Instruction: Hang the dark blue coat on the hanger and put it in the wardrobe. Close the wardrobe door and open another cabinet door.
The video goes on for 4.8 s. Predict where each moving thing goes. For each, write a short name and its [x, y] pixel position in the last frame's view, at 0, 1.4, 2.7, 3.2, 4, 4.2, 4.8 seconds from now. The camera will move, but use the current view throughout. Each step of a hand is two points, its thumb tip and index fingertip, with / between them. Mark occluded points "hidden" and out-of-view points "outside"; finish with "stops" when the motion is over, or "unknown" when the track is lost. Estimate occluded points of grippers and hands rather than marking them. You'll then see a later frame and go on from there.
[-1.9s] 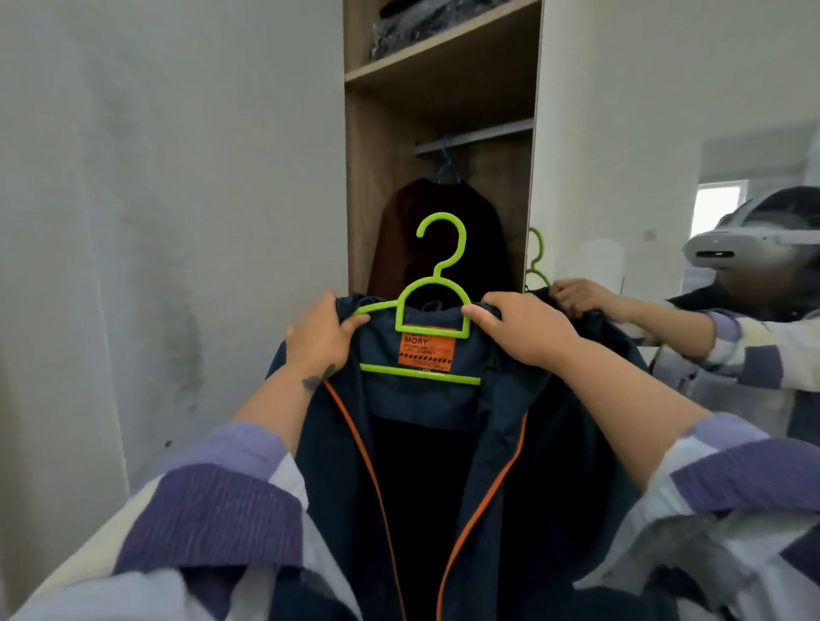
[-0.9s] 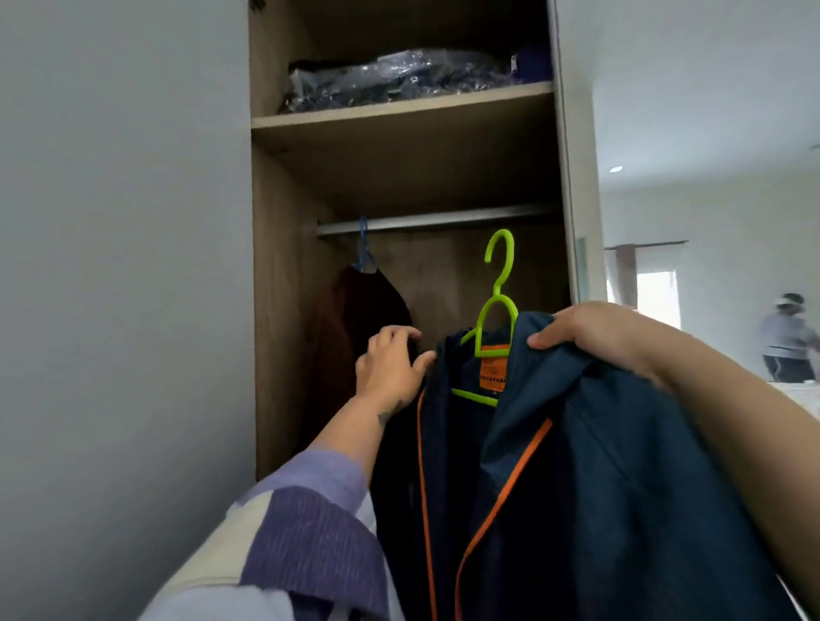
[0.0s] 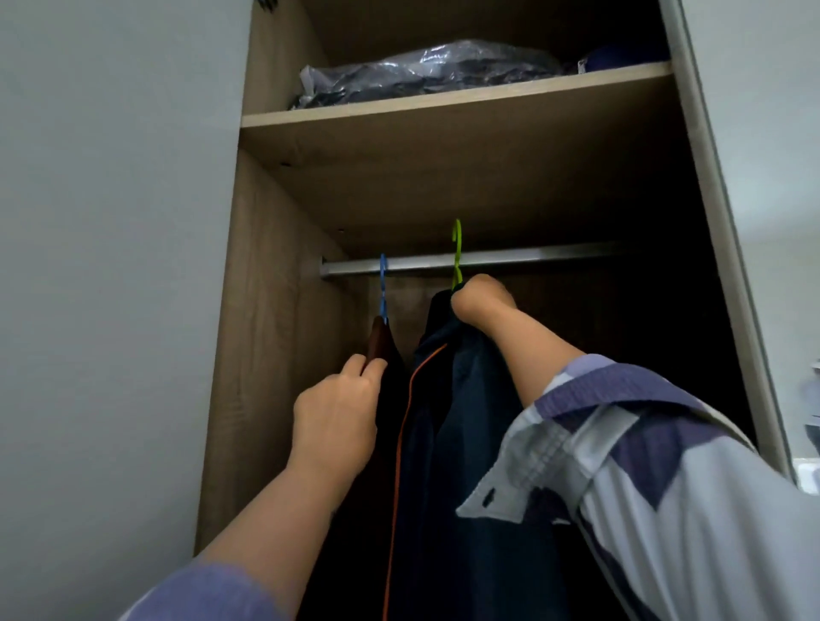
dark blue coat with orange zipper: [468, 480] [539, 620] outside outside hidden hidden hidden
white wardrobe door (left-hinged): [102, 359] [102, 359] outside hidden outside outside outside
left hand: [360, 391]/[381, 346] [326, 527]/[305, 430] unknown
right hand: [459, 302]/[464, 304] [463, 413]/[484, 338] unknown

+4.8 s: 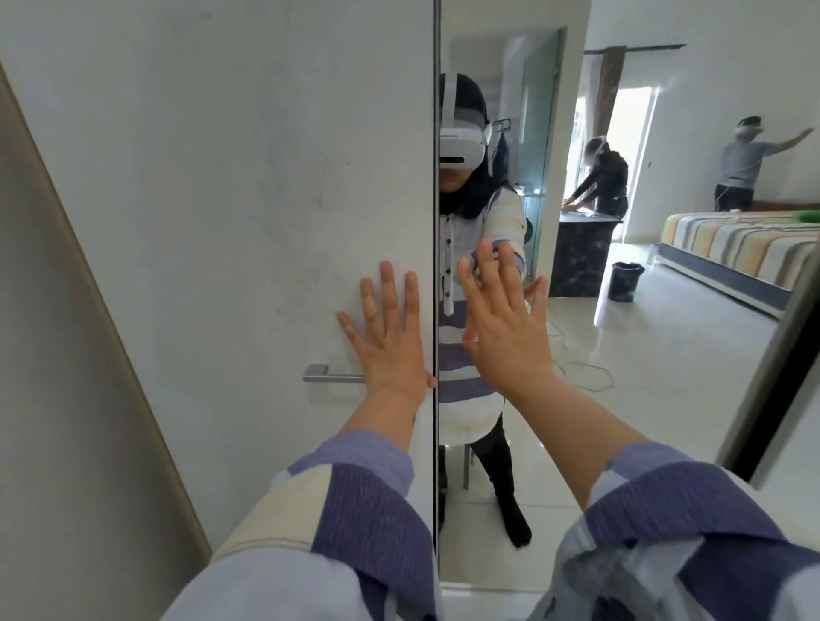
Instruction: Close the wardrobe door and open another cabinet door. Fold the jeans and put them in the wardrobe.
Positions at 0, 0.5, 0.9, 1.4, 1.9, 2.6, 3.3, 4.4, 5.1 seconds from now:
white wardrobe door (left-hinged): [263, 294] [799, 367] stops
left hand: [442, 377]/[396, 271] [684, 382]/[706, 282] outside [771, 383]/[806, 280] outside outside unknown
right hand: [471, 331]/[467, 258] outside outside outside outside unknown

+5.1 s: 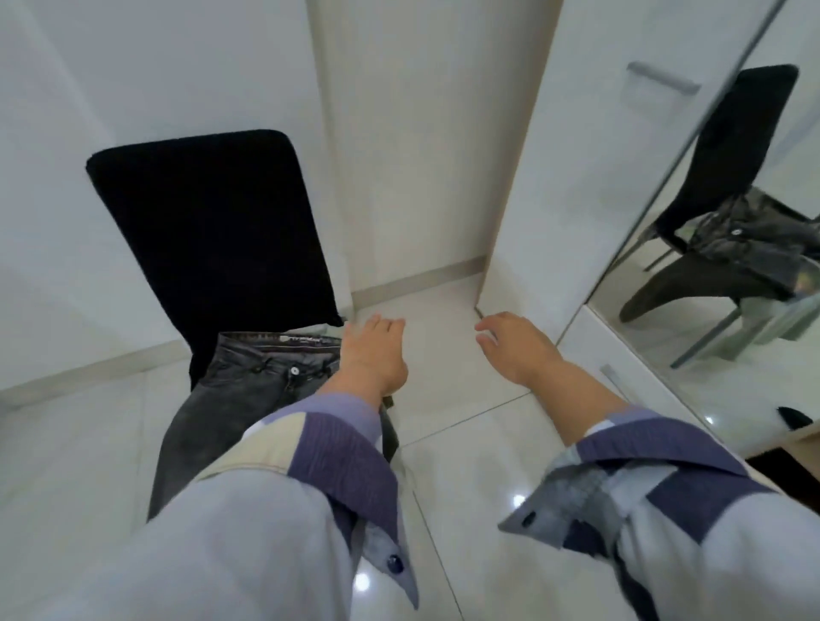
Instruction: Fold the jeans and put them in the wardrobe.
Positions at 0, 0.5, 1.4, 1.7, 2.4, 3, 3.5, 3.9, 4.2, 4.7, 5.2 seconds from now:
dark gray jeans: [250, 397] [250, 397] [288, 379] [285, 379] [191, 394] [361, 403] outside outside outside outside outside
left hand: [396, 353]/[401, 311] [264, 377]/[250, 338] [271, 384]/[259, 331] [237, 356]/[237, 351] [133, 327]/[125, 328] [219, 159]/[212, 140] [709, 19]/[658, 12] outside outside outside/[775, 18] outside
right hand: [480, 332]/[477, 324] [334, 365]/[339, 353] [333, 374]/[335, 335] [330, 363]/[343, 358] [283, 335]/[295, 322] [431, 211]/[455, 181] [787, 51]/[781, 80] outside [816, 109]/outside outside outside

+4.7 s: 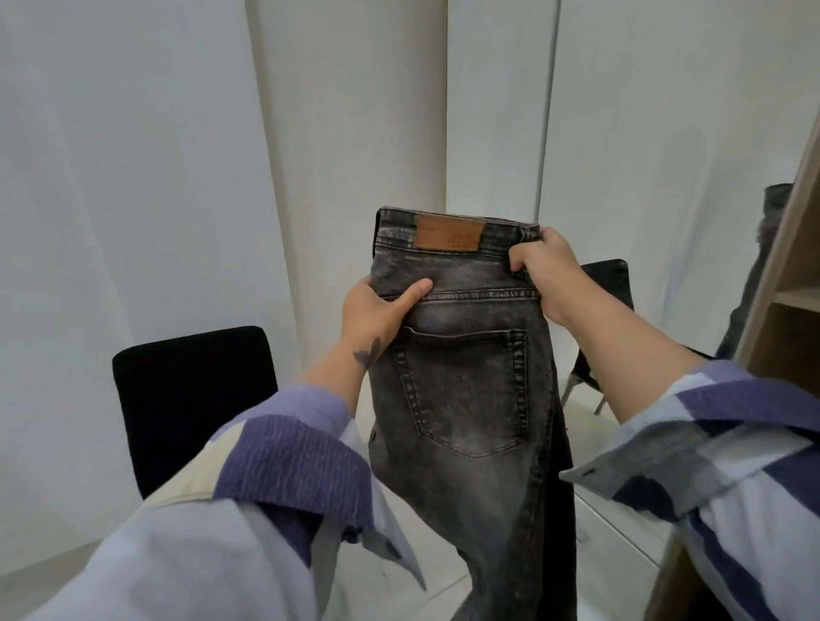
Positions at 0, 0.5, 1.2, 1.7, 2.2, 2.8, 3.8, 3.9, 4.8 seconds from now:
dark gray jeans: [468, 429] [365, 438] [174, 368] [194, 417] [211, 515] [239, 586] [250, 602] [255, 593] [254, 594]
left hand: [430, 280]/[407, 276] [319, 253]/[293, 262] [118, 228]/[99, 236] [165, 326]/[157, 324] [166, 455]/[158, 443] outside [227, 593]/[226, 566] [230, 569]/[227, 542] [213, 542]/[217, 543]
right hand: [511, 269]/[507, 240] [396, 243]/[398, 233] [199, 223]/[206, 203] [237, 319]/[226, 304] [250, 433]/[235, 416] outside/[287, 609] [264, 573]/[258, 553] [264, 547]/[257, 526] [264, 527]/[266, 519]

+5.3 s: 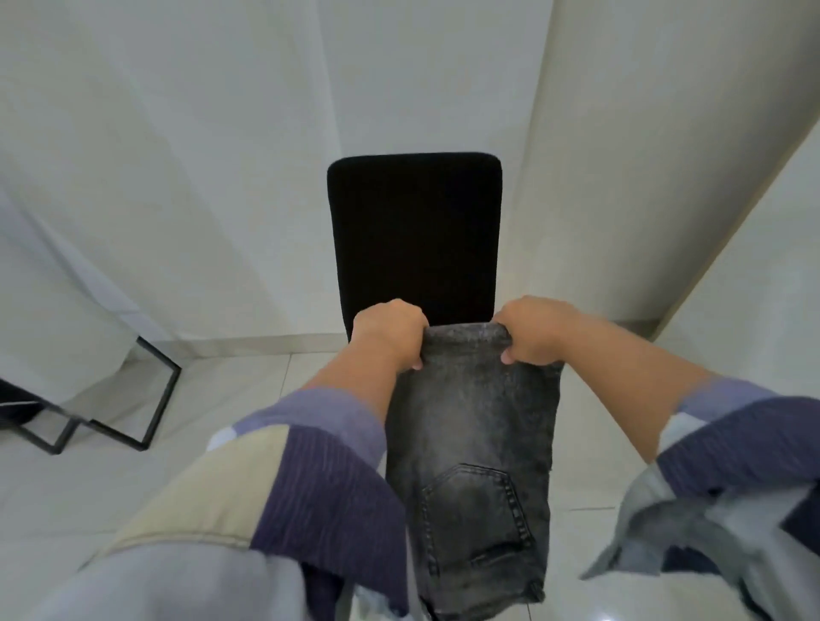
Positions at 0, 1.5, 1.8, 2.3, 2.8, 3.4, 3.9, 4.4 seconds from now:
dark gray jeans: [469, 455] [430, 437] [424, 439] [428, 442] [431, 451] [548, 424] outside hidden
left hand: [421, 360]/[422, 344] [420, 412]/[413, 370] [425, 433]/[409, 404] [401, 453]/[376, 426] [394, 470]/[357, 481] [481, 416]/[449, 410] outside unknown
right hand: [501, 356]/[493, 345] [452, 399]/[449, 374] [436, 417]/[440, 393] [457, 442]/[467, 414] [470, 458]/[490, 478] [599, 420]/[615, 426] outside unknown

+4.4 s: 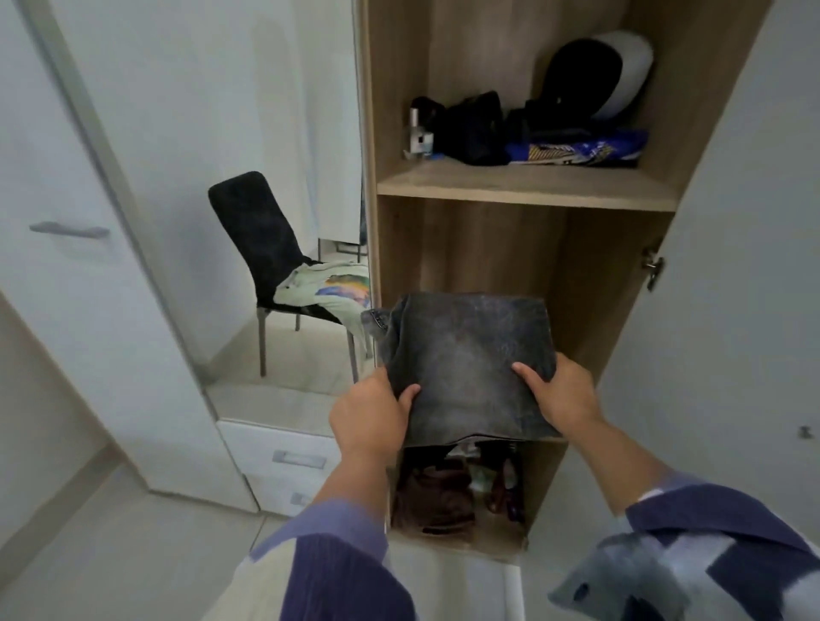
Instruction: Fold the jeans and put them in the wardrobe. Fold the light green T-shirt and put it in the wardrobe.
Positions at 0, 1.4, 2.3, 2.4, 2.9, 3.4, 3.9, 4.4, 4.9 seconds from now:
dark gray jeans: [470, 368] [497, 325] [496, 322] [496, 322] hidden hidden hidden hidden hidden
light green printed T-shirt: [333, 288] [333, 288] [333, 288] [333, 288] [333, 288] [333, 288] outside outside outside
left hand: [416, 377]/[388, 378] [472, 324]/[454, 317] [416, 400]/[397, 370] [386, 434]/[365, 404] outside unknown
right hand: [514, 356]/[533, 357] [525, 328]/[544, 329] [451, 379]/[449, 376] [426, 401]/[425, 400] outside outside outside outside outside

